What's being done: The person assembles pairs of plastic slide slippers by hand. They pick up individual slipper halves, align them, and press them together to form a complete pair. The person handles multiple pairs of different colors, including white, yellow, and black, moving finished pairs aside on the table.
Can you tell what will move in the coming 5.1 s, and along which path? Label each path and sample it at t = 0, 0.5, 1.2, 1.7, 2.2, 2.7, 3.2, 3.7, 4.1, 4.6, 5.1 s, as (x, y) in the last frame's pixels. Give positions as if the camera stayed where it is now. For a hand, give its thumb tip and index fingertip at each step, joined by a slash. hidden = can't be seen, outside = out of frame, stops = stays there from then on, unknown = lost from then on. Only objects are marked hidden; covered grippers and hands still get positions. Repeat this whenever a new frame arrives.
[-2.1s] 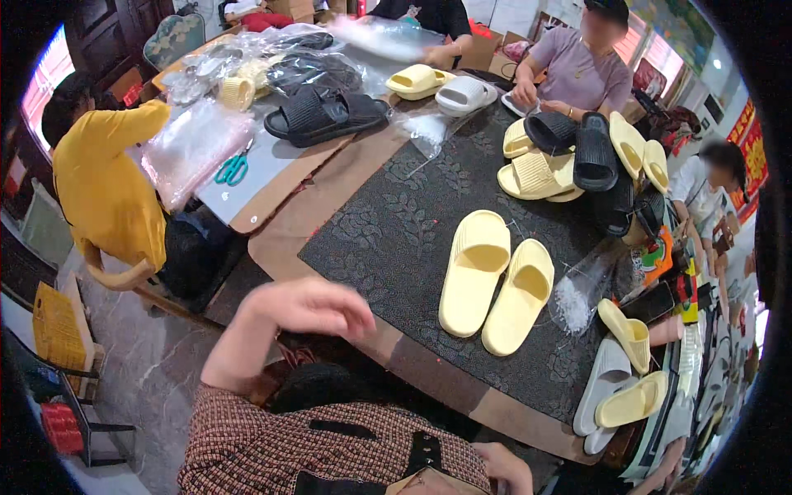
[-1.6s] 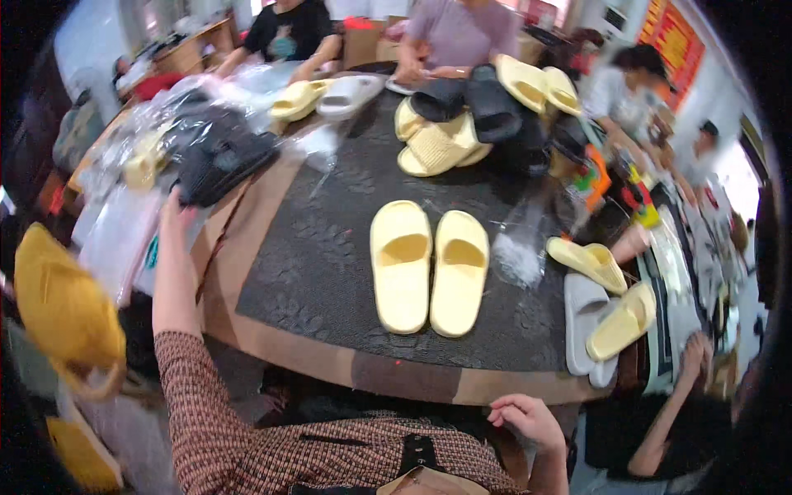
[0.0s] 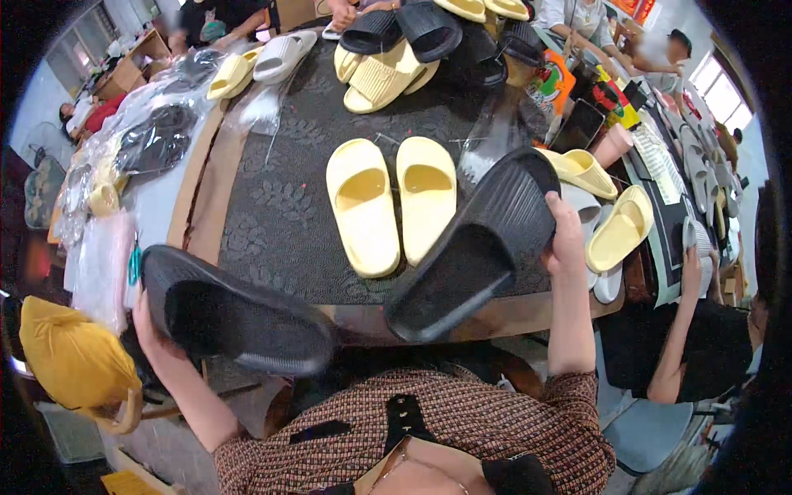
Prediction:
black slide slipper: (235, 312) (266, 248) (263, 239) (280, 257) (278, 261) (304, 247) (319, 222) (300, 247) stops
black slide slipper: (476, 245) (373, 262) stops
pair of yellow slide slippers: (392, 204) (392, 204) (402, 197) (629, 183) (640, 195) stops
thin clear plastic tie: hidden hidden hidden hidden hidden hidden (466, 227) (387, 277) (369, 267) (365, 335) (350, 371)
left hand: (151, 284)/(156, 265) (186, 199)/(184, 189) (286, 259)/(269, 227) (278, 270)/(259, 243) (298, 245)/(278, 211) (332, 226)/(326, 202) (356, 217)/(349, 199) (400, 276)/(406, 252) (351, 264)/(356, 257) (287, 291)/(284, 278) (313, 313)/(317, 308)
right hand: (549, 192)/(532, 189) (396, 161)/(391, 156) (398, 184)/(399, 181) (641, 176)/(641, 171) (643, 193)/(645, 185) (485, 209)/(476, 203) (477, 222)/(476, 213) (396, 293)/(391, 288) (388, 275)/(375, 252) (422, 285)/(415, 276) (390, 356)/(379, 341)

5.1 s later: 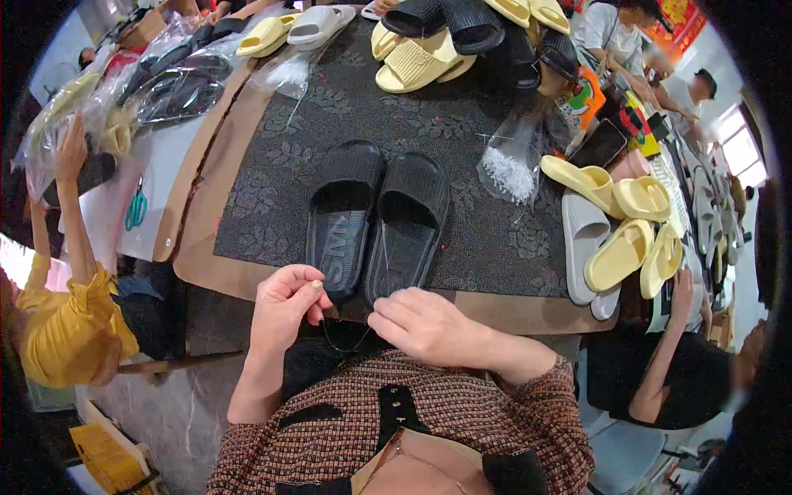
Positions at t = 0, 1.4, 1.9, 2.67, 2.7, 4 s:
black slide slipper: (343, 219) (346, 217) (345, 212) (349, 237) stops
thin clear plastic tie: (346, 346) (398, 146) (366, 145) (390, 142) (391, 143) (382, 147)
left hand: (317, 281)/(321, 276) (387, 231)/(362, 195) (388, 230)/(364, 195) (386, 144)/(388, 142) (386, 145)/(389, 144) (377, 142)/(376, 145)
right hand: (391, 336)/(382, 318) (435, 148)/(438, 148) (373, 139)/(367, 137) (400, 142)/(398, 136) (400, 143)/(398, 136) (392, 152)/(392, 146)

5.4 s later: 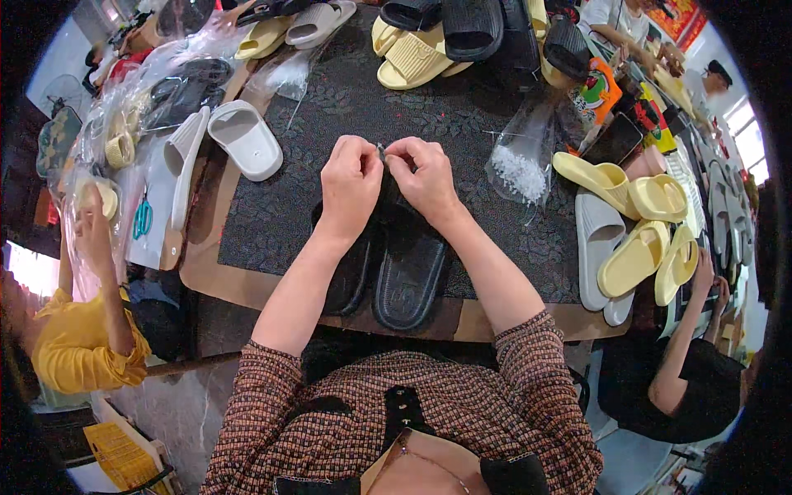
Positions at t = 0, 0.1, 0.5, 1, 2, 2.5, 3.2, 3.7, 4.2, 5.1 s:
left hand: (374, 154)/(369, 155) (375, 155)/(370, 156) (379, 157)/(375, 154) (385, 155)/(386, 155) stops

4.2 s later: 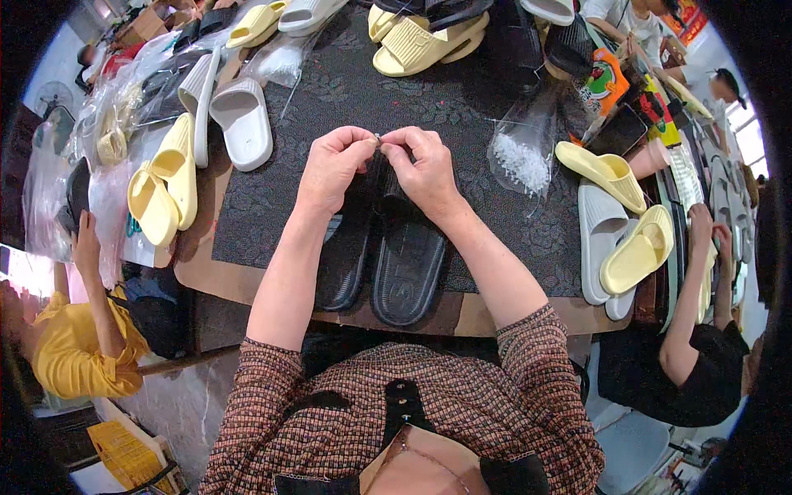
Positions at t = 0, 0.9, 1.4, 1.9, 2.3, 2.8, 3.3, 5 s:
thin clear plastic tie: (377, 141) (379, 142) (380, 142) (379, 143) (380, 143) (381, 142) (383, 142) (384, 157)
left hand: (373, 140)/(377, 143) (374, 144)/(378, 145) (371, 141)/(377, 144) (374, 142)/(379, 146) (372, 142)/(379, 145) (376, 142)/(380, 145) (378, 145)/(381, 144) (379, 157)/(382, 158)

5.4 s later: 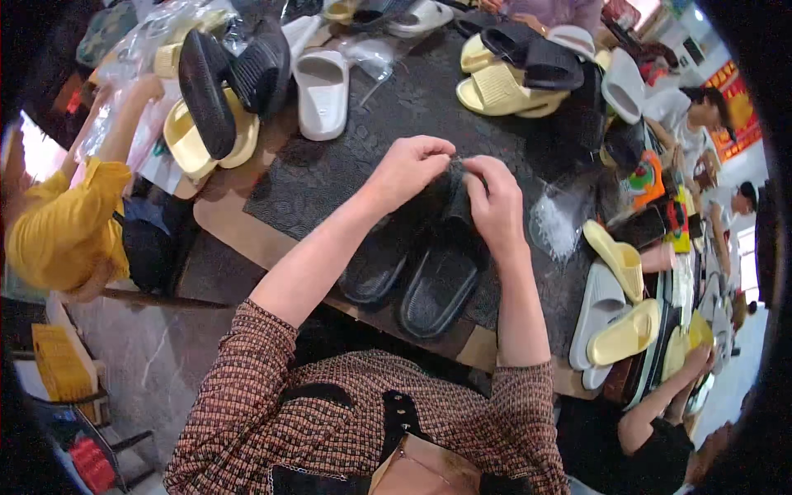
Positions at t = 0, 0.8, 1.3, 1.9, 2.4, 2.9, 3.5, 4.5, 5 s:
black slide slipper: (390, 241) (420, 244) (607, 290) (648, 297) (668, 286) stops
black slide slipper: (448, 262) (484, 251) (650, 292) (654, 331) (655, 361) stops
tied pair of black slide slippers: (233, 84) (248, 74) (295, 84) (433, 199) (504, 264) (616, 306) (598, 312) stops
pair of yellow slide slippers: (208, 136) (208, 136) (208, 136) (208, 136) (208, 136) (208, 136) (208, 136) (217, 120) (397, 167)
left hand: (447, 163)/(448, 152) (198, 139)/(186, 124) (194, 155)/(215, 137) (326, 207)/(348, 190) (408, 272)/(416, 237) (487, 350)/(498, 312) (431, 250)/(432, 208) (209, 96)/(206, 92) (343, 142)/(361, 112)
right hand: (473, 174)/(473, 164) (450, 244)/(458, 242) (635, 295)/(634, 300) (663, 313)/(673, 301) (589, 311)/(554, 279) (662, 345)/(665, 318) (640, 329)/(654, 314) (537, 307)/(541, 295) (467, 293)/(490, 229)

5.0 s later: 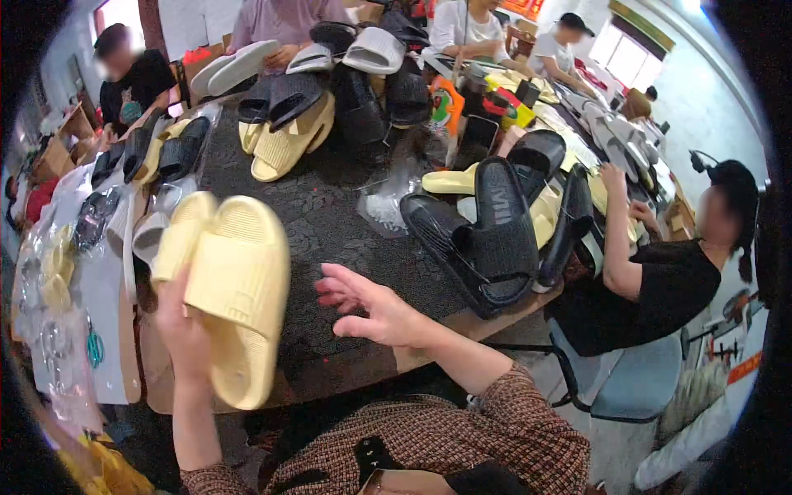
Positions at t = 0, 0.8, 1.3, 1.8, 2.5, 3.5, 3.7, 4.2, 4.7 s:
pair of yellow slide slippers: (225, 287) (489, 239) (600, 141) (578, 155) (581, 165) stops
pair of white slide slippers: (142, 229) (142, 229) (142, 229) (142, 229) (142, 229) (146, 258) (145, 258) (183, 304) (193, 319)
left hand: (188, 295)/(182, 266) (372, 335)/(362, 276) (339, 329)/(348, 303) (226, 312)/(225, 289) (160, 318)/(157, 307) (135, 285)/(123, 283) (142, 298)/(130, 298) (205, 387)/(182, 371) (315, 422)/(315, 415)
right hand: (336, 332)/(325, 270) (562, 192)/(527, 167) (649, 155)/(640, 143) (609, 174)/(610, 170) (599, 215)/(603, 209) (590, 248)/(594, 233) (581, 252)/(585, 236) (541, 272)/(541, 255) (427, 390)/(420, 385)

